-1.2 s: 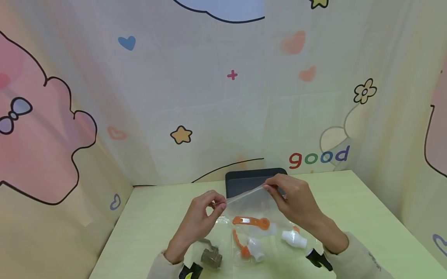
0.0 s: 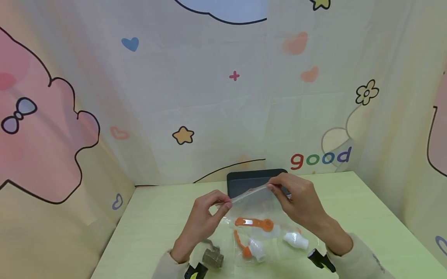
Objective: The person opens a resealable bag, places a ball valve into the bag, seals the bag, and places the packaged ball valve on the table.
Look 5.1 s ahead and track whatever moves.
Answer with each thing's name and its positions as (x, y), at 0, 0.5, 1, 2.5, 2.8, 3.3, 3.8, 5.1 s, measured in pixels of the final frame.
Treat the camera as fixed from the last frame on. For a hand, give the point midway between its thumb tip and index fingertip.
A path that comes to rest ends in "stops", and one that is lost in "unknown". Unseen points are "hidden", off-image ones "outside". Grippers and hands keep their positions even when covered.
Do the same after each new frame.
clear resealable bag containing an orange-handled white ball valve: (256, 218) (254, 219) (252, 220) (253, 220) (256, 219) (253, 220) (228, 225) (171, 243)
left hand: (233, 201) (237, 199) (239, 199) (230, 202) (226, 203) (223, 199) (205, 198) (151, 212)
right hand: (267, 185) (264, 187) (260, 190) (261, 189) (266, 187) (269, 188) (251, 195) (196, 217)

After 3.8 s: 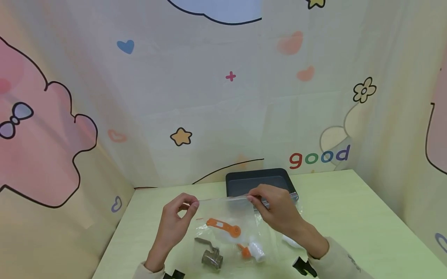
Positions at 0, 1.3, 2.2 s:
clear resealable bag containing an orange-handled white ball valve: (225, 226) (169, 244) (159, 252)
left hand: (202, 199) (149, 214) (147, 219)
right hand: (248, 196) (194, 218) (188, 221)

